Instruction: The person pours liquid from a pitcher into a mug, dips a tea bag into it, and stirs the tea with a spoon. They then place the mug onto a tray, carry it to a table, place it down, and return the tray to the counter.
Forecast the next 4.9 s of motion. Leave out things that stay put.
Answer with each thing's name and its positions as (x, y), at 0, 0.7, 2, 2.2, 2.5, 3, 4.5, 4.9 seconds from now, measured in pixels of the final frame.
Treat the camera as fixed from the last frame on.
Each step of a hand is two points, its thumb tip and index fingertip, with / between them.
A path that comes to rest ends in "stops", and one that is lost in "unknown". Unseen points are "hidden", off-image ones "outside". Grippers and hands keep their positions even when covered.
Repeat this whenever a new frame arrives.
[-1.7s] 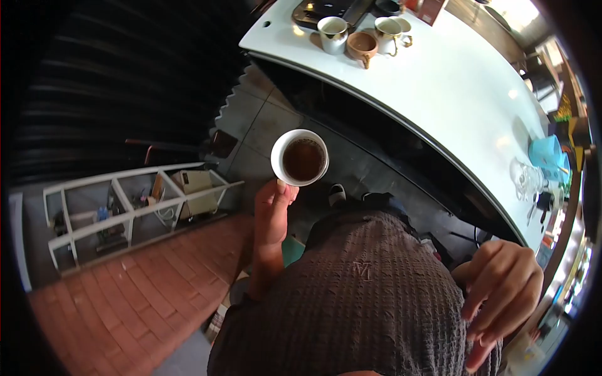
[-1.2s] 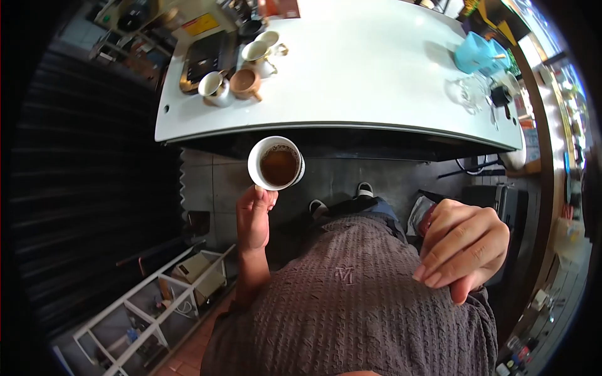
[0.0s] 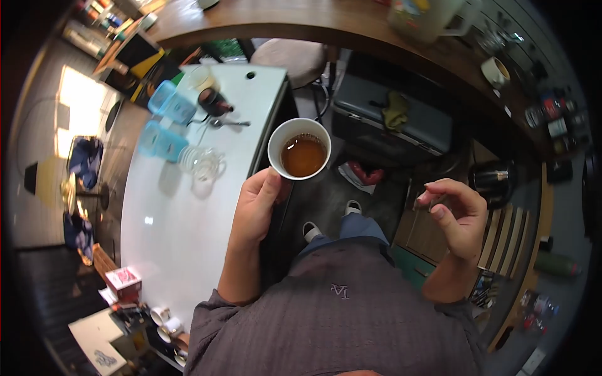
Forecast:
white mug with gold handle: (300, 149) (479, 66) (481, 56) stops
tea bag on a string: hidden (502, 72) (507, 39) (506, 38) (496, 42) (490, 41) stops
left hand: (271, 170)/(290, 188) (471, 61)/(468, 77) (472, 52)/(467, 62) (469, 56)/(464, 63) stops
right hand: (428, 211)/(429, 186) (513, 100)/(515, 99) (525, 28)/(519, 27) (524, 26)/(517, 24) (513, 30)/(504, 28) (505, 33)/(497, 31) (504, 33)/(495, 30) (502, 37)/(494, 35)

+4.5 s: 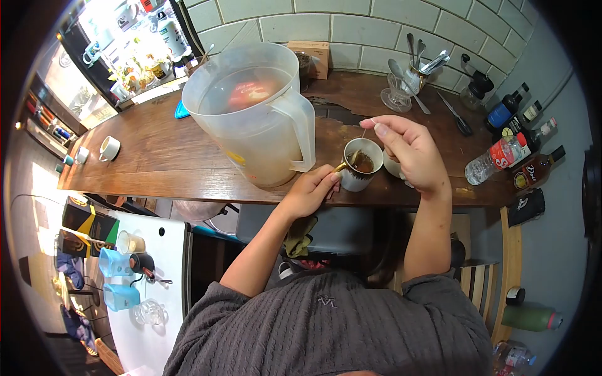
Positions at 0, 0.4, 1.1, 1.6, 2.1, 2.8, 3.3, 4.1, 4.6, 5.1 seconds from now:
tea bag on a string: (357, 159) (353, 158) (355, 159) (359, 162) (356, 153) (369, 154) (367, 158) (392, 147) (423, 149) (411, 152)
left hand: (337, 174)/(335, 187) (337, 174)/(335, 186) (337, 175)/(336, 186) (335, 174)/(335, 186) (336, 174)/(336, 186) (335, 173)/(337, 184) (336, 173)/(336, 185) (351, 183)/(333, 185) stops
right hand: (382, 126)/(367, 124) (382, 132)/(370, 130) (384, 143)/(368, 138) (393, 128)/(373, 121) (397, 116)/(376, 109) (392, 116)/(371, 109) (405, 116)/(384, 106) (440, 91)/(416, 85) (452, 113)/(438, 104) (445, 154)/(451, 149)

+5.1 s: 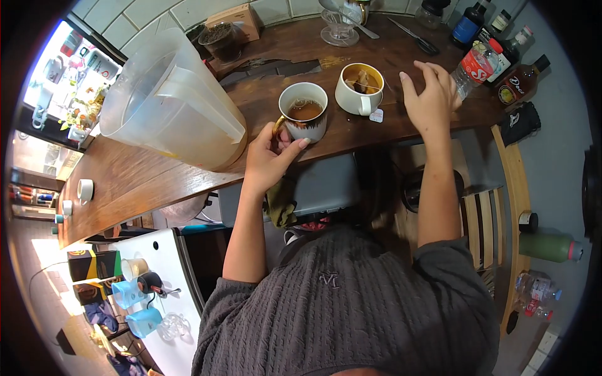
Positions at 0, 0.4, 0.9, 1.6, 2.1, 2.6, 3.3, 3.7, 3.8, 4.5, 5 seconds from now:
tea bag on a string: (357, 86) (357, 86) (355, 81) (291, 95) (280, 98) (282, 107) (278, 94) (295, 105) (289, 94) (285, 94) (297, 113)
left hand: (304, 141)/(286, 142) (305, 144)/(286, 143) (306, 147)/(285, 144) (304, 148)/(284, 146) (303, 148)/(284, 145) (256, 121)/(288, 136) (265, 129)/(288, 135) (260, 123)/(289, 135) (260, 123)/(289, 135) (274, 138)/(288, 136) (284, 152)/(289, 136)
right hand: (405, 75)/(411, 68) (382, 108)/(387, 107) (391, 53)/(385, 59) (319, 6)/(300, 10) (302, 43)/(284, 45) (310, 47)/(288, 47) (300, 20)/(277, 23) (304, 51)/(289, 54) (310, 36)/(290, 38) (308, 23)/(286, 27) (307, 68)/(292, 70)

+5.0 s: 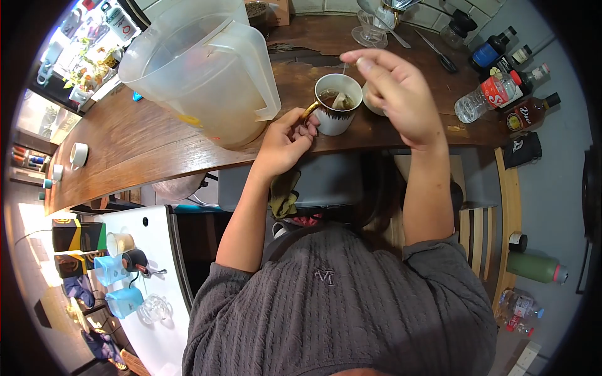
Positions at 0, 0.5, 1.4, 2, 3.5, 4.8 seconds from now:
tea bag on a string: (342, 101) (340, 99) (337, 82) (338, 81) (349, 84) (387, 83)
right hand: (364, 60)/(346, 58) (366, 45)/(348, 44) (383, 27)/(359, 24) (383, 24)/(358, 21) (393, 15)/(368, 13) (420, 62)/(408, 57)

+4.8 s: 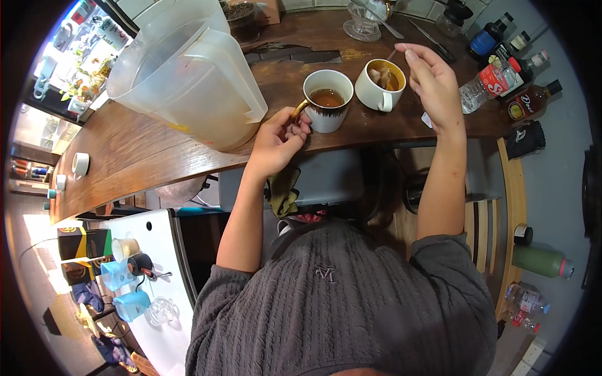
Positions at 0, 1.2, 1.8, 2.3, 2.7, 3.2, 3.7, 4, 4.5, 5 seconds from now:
white mug with gold handle: (327, 100) (307, 187) (221, 375) outside (186, 369) (173, 350) stops
metal spoon: (161, 275) (161, 275) (161, 275) (161, 275) (161, 275) (159, 284) (147, 319) (160, 357) (165, 353) (167, 355)
left hand: (303, 137)/(307, 122) (282, 213)/(293, 222) outside outside (195, 374)/(200, 371) (181, 357)/(185, 355) (176, 355)/(180, 353) (178, 359)/(180, 353) (184, 369)/(188, 363) (181, 368)/(184, 363)
right hand: (410, 52)/(398, 47) (340, 211)/(333, 152) outside/(209, 359) (182, 315)/(179, 301) (164, 280)/(163, 269) (164, 283)/(168, 280) (143, 314)/(144, 312) (154, 354)/(154, 353) (163, 355)/(162, 353) (166, 358)/(166, 354)

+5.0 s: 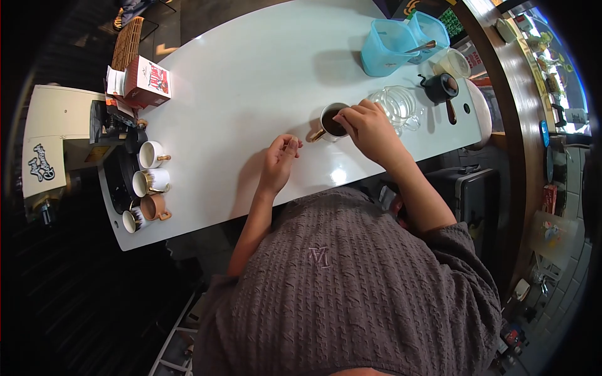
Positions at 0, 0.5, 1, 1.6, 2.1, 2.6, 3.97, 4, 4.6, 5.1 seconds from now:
metal spoon: (336, 120) (332, 120) (332, 123) (332, 119) (332, 119) (332, 119) (330, 119) (330, 120) (333, 116) (351, 111)
left hand: (293, 140)/(300, 143) (301, 140)/(305, 142) (289, 136)/(308, 135) (307, 144)/(309, 137) (304, 141)/(307, 138) stops
right hand: (338, 121)/(346, 123) (337, 123)/(342, 124) (340, 124)/(343, 121) (339, 123)/(342, 121) (337, 121)/(342, 121) (339, 121)/(343, 120) (336, 122)/(339, 120) (335, 123)/(338, 121) (338, 118)/(342, 118) (362, 122)/(364, 115)

